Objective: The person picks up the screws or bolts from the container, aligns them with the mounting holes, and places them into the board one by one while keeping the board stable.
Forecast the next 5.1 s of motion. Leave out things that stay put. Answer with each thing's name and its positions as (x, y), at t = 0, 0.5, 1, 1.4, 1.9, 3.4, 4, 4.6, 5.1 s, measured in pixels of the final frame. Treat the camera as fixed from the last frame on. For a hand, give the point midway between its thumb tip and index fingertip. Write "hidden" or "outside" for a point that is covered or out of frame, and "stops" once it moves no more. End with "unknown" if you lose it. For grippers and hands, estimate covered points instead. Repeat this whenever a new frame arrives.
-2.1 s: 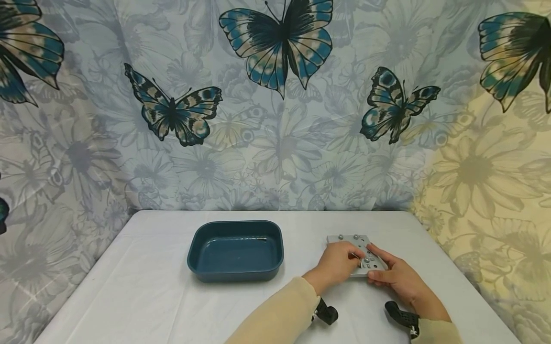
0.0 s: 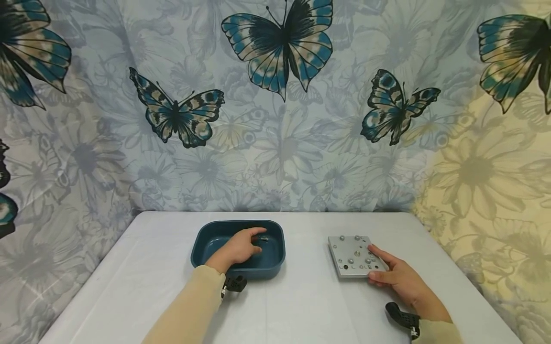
small silver screw: hidden hidden hidden hidden hidden (265, 240) (290, 233) (336, 238) (352, 239)
left hand: (272, 241) (274, 244) (275, 247) (274, 246) (274, 249) (275, 242) (301, 232) (348, 240) (361, 240)

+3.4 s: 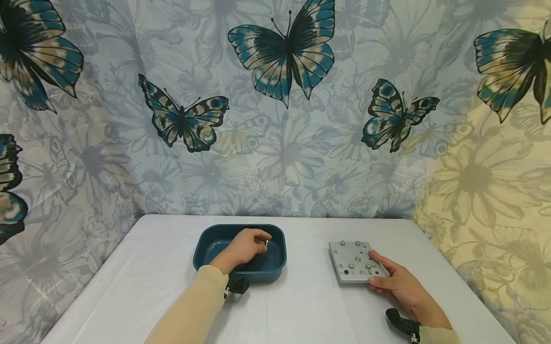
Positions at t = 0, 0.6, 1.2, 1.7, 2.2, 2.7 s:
small silver screw: (266, 244) (292, 236) (337, 242) (352, 243) hidden hidden
left hand: (276, 246) (303, 236) (349, 245) (361, 244) (368, 246) (370, 247)

